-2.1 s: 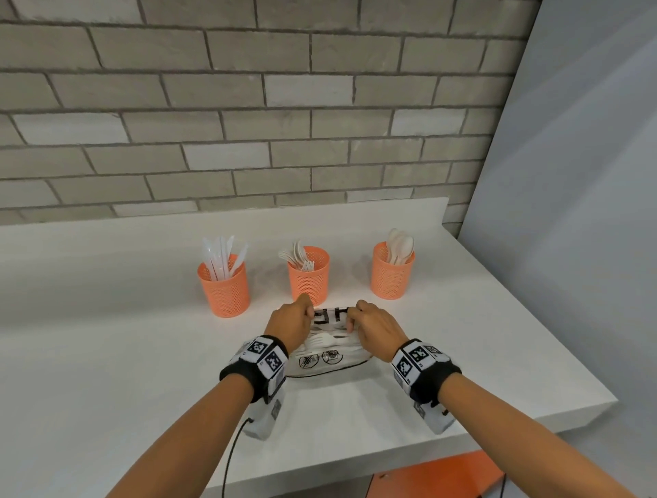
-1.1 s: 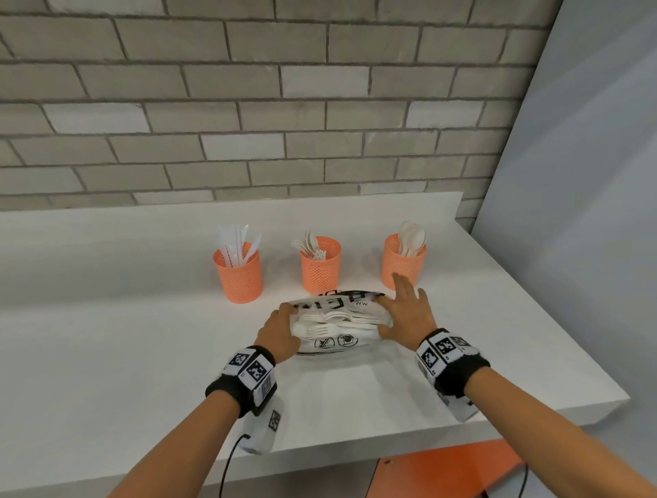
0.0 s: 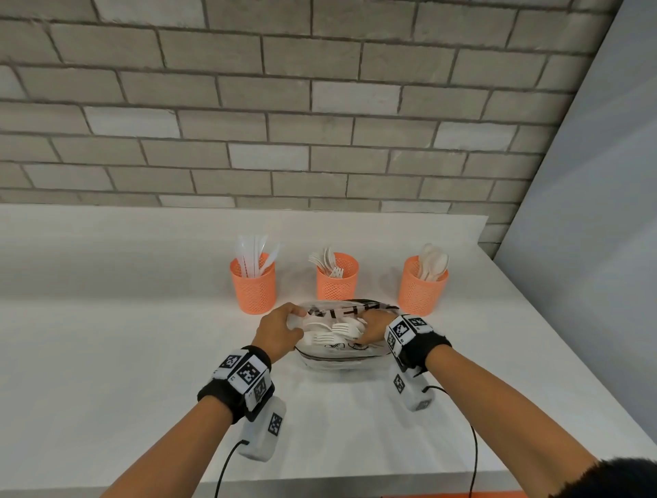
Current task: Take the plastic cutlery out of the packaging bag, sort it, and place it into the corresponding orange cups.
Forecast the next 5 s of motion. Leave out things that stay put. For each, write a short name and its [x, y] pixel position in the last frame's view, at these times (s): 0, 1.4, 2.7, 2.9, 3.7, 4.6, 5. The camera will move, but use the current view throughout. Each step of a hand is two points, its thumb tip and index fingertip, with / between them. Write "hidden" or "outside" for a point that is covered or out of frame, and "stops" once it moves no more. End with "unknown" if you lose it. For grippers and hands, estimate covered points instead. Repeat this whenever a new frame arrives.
clear printed plastic cutlery bag: [343, 334] [341, 337] [341, 345] [341, 344] [339, 354] stops
bunch of white plastic cutlery with spoons: [339, 331] [337, 325] [342, 308] [349, 292] [376, 237] [387, 248] [383, 242]
left hand: [297, 329]/[305, 316] [299, 323]/[304, 293] [295, 326]/[295, 306] [291, 337]/[293, 318] [318, 280]/[343, 300] [384, 270]/[386, 277] [371, 279]/[388, 272]
right hand: [349, 341]/[357, 316] [341, 339]/[338, 328] [334, 330]/[335, 315] [335, 307]/[339, 307] [350, 224]/[355, 228] [362, 244]/[368, 249] [361, 239]/[365, 236]

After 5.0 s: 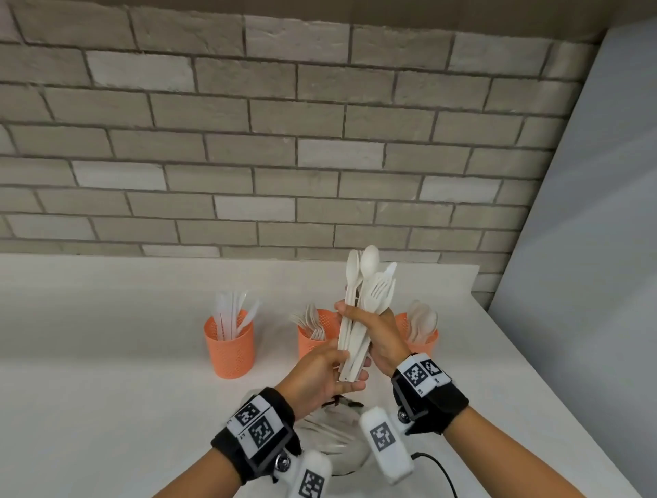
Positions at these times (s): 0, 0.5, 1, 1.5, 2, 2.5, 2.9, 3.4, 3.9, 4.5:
bunch of white plastic cutlery with spoons: [362, 308] [348, 299] [346, 300] [346, 309] [345, 314] [341, 324] [339, 317] [339, 316] [333, 320] [349, 325]
white plastic knife: hidden [380, 278] [380, 274] [355, 278] [331, 282] [240, 216] [224, 306] hidden hidden hidden
left hand: [350, 350]/[367, 342] [322, 325]/[351, 341] [328, 337]/[345, 345] [310, 266]/[313, 266] [329, 259]/[317, 255] [216, 181]/[219, 184] [223, 276]/[226, 269] [241, 296]/[238, 277] [330, 305]/[325, 313] [333, 294]/[332, 300]
right hand: [338, 306]/[343, 302] [321, 303]/[330, 299] [324, 308]/[329, 305] [335, 319]/[346, 310] [336, 330]/[347, 320] [325, 323]/[330, 333] [324, 309]/[323, 322] [320, 308]/[318, 320] [316, 317]/[313, 317] [323, 322]/[327, 327]

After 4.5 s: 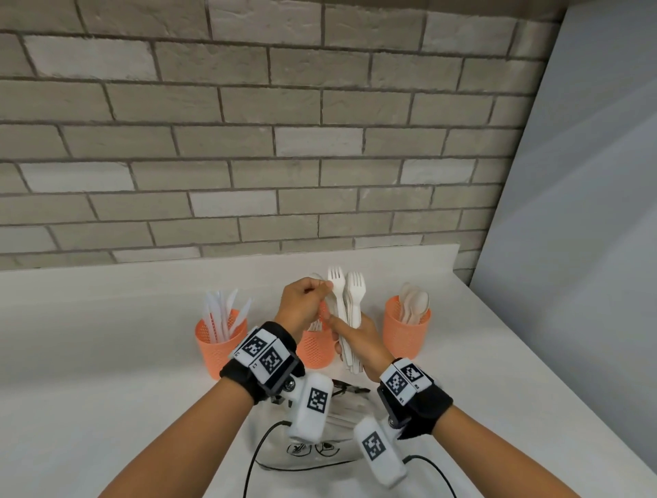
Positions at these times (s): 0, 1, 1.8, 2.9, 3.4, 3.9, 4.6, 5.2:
bunch of white plastic forks: hidden [296, 296] [313, 297] [312, 308] [312, 306] [302, 307] [322, 285] [298, 301]
left hand: [330, 284]/[330, 290] [326, 270]/[324, 295] [346, 296]/[335, 291] [340, 286]/[341, 296] [337, 280]/[340, 288] [296, 271]/[314, 284] [330, 278]/[328, 271] [310, 279]/[315, 284]
right hand: [323, 313]/[327, 318] [332, 309]/[335, 313] [319, 336]/[318, 332] [335, 302]/[333, 316] [339, 298]/[335, 311] [337, 309]/[328, 309] [328, 322]/[323, 325] [335, 301]/[333, 315]

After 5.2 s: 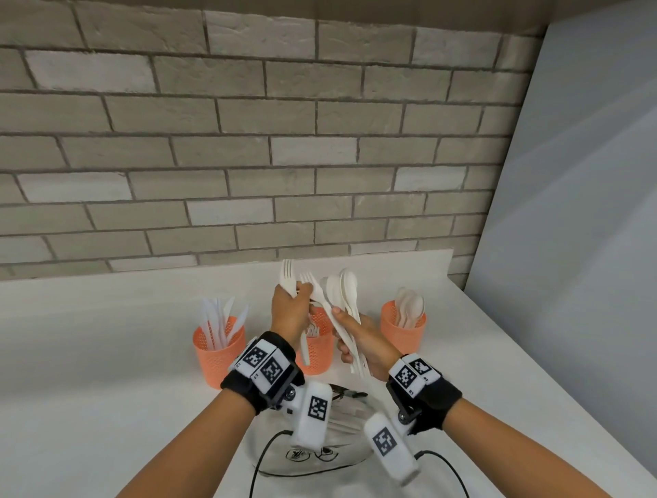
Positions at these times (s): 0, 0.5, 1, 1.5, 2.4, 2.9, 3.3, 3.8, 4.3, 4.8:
bunch of white plastic cutlery with spoons: [349, 317] [361, 313] [337, 323] [343, 318] [358, 319] [367, 310] [378, 306] [376, 309] [383, 309] [389, 307]
bunch of white plastic forks: [296, 306] [287, 295] [303, 312] [302, 311] [318, 300] [322, 297] [318, 307] [335, 300] [336, 298] [322, 296]
left hand: [307, 284]/[312, 290] [282, 262]/[294, 276] [335, 285]/[342, 299] [328, 277]/[330, 296] [334, 295]/[338, 303] [327, 275]/[333, 284] [332, 288]/[330, 291] [354, 279]/[356, 295] [342, 277]/[348, 289] [327, 275]/[333, 276]
right hand: [332, 305]/[330, 320] [343, 302]/[339, 312] [310, 319]/[317, 333] [322, 303]/[317, 317] [338, 305]/[331, 308] [351, 304]/[347, 308] [360, 296]/[356, 303] [356, 297]/[350, 297] [364, 292]/[350, 298] [372, 296]/[364, 293]

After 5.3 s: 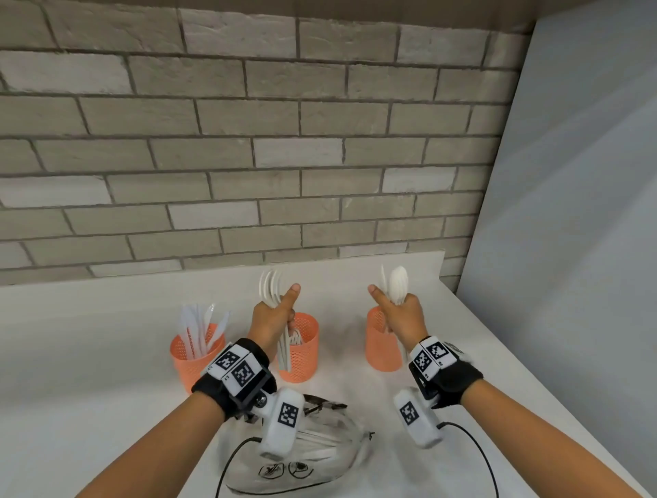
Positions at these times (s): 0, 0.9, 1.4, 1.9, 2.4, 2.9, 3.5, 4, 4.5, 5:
clear printed plastic cutlery bag: [304, 449] [304, 449] [304, 449] [304, 449] [304, 449] [304, 449] [290, 428] [289, 420] [287, 427] [288, 431]
bunch of white plastic cutlery with spoons: [395, 303] [398, 302] [392, 314] stops
bunch of white plastic forks: [277, 316] [288, 305] hidden hidden hidden [292, 329] stops
bunch of mixed white plastic cutlery: hidden hidden hidden hidden hidden hidden [280, 432] [279, 418] [282, 425] [278, 429]
left hand: [298, 284]/[290, 313] [304, 277]/[303, 286] [302, 302]/[315, 299] [329, 318]/[305, 298] [324, 296]/[294, 284] [265, 363]/[264, 359] [243, 468]/[257, 411] [236, 451]/[255, 415] [237, 457]/[249, 424] [240, 456]/[248, 415]
right hand: [369, 286]/[381, 306] [382, 293]/[387, 301] [384, 303]/[375, 301] [372, 305]/[378, 291] [367, 306]/[372, 283] [290, 373]/[288, 376] [299, 455]/[296, 398] [289, 434]/[293, 397] [294, 443]/[299, 407] [287, 450]/[294, 420]

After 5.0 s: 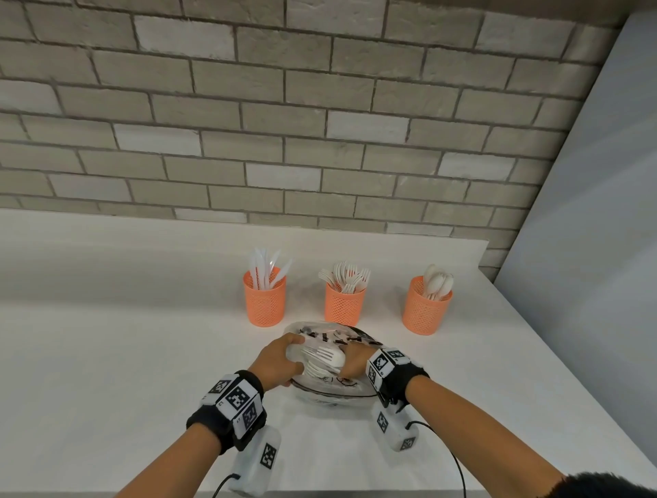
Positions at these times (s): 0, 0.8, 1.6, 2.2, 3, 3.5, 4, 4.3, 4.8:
clear printed plastic cutlery bag: [334, 361] [334, 360] [335, 361] [337, 365] [347, 366] stops
bunch of mixed white plastic cutlery: [324, 358] [327, 351] [328, 352] [323, 339] [379, 255] [386, 264] [387, 263] [387, 271] [394, 285]
left hand: [299, 366]/[306, 339] [295, 354]/[298, 325] [287, 356]/[299, 336] [286, 350]/[292, 327] [347, 292]/[371, 305] [369, 281]/[394, 287] [374, 290]/[393, 292] [378, 294]/[395, 302] [385, 267]/[382, 273]
right hand: [332, 374]/[337, 356] [332, 367]/[338, 348] [334, 363]/[338, 356] [326, 362]/[323, 348] [358, 254]/[362, 251] [360, 273]/[372, 265] [366, 268]/[368, 263] [366, 273]/[369, 270] [372, 286]/[371, 290]

